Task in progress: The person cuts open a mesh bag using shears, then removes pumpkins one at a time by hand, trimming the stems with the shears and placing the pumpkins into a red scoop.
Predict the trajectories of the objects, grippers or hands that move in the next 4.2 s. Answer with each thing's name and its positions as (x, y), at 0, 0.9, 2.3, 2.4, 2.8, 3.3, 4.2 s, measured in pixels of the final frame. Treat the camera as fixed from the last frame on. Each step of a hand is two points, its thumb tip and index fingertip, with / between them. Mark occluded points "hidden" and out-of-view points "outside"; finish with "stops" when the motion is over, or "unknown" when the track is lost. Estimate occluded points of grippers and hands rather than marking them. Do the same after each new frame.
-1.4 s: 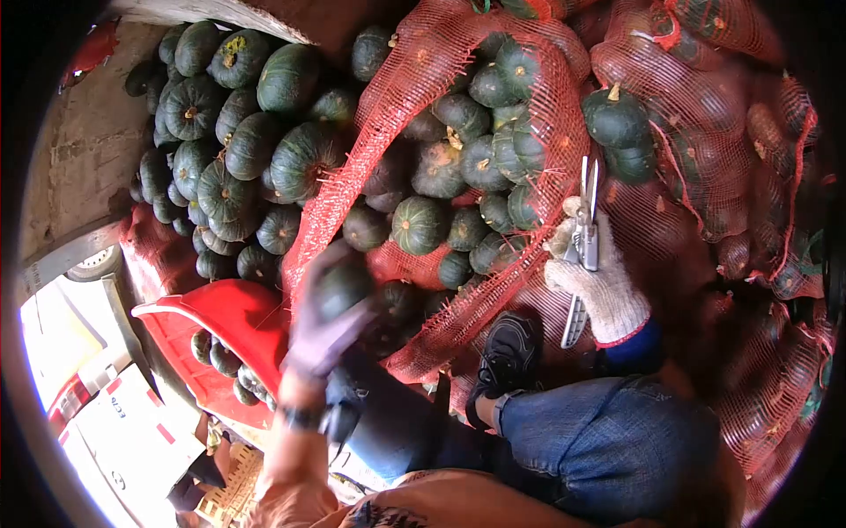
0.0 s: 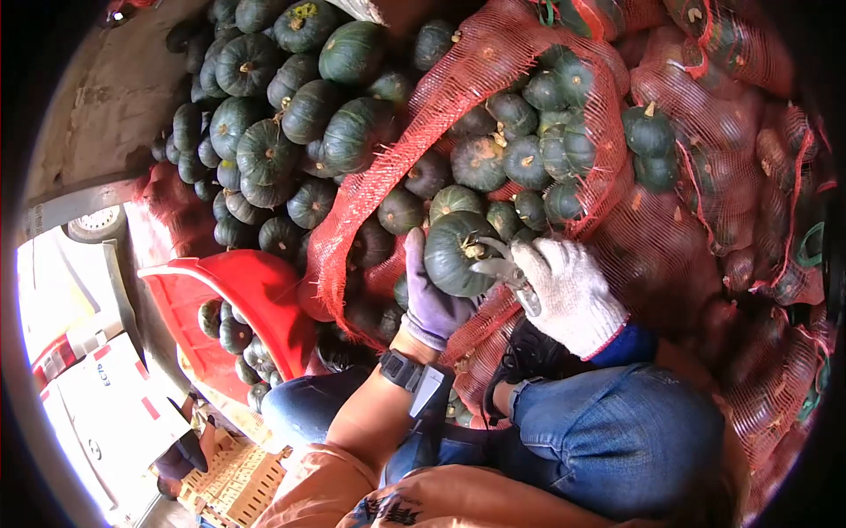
metal shears: (513, 273) (528, 251) (609, 235) (608, 234) (599, 258) (542, 274) (538, 277)
dark green pumpkin: (461, 253) (232, 380) stops
green pumpkin with pale scabs: (497, 258) (497, 258) (497, 258) (512, 260) (507, 267) (449, 284) (465, 289)
left hand: (409, 234)/(471, 219) (351, 242)/(306, 211) (480, 263)/(491, 224) (496, 273)/(515, 229) (514, 306)/(492, 237) (385, 269)/(437, 229) (409, 274)/(456, 239)
right hand: (524, 285)/(522, 246) (520, 267)/(517, 258) (585, 263)/(583, 210) (585, 267)/(583, 212) (576, 294)/(574, 229) (550, 297)/(545, 256) (540, 319)/(541, 248)

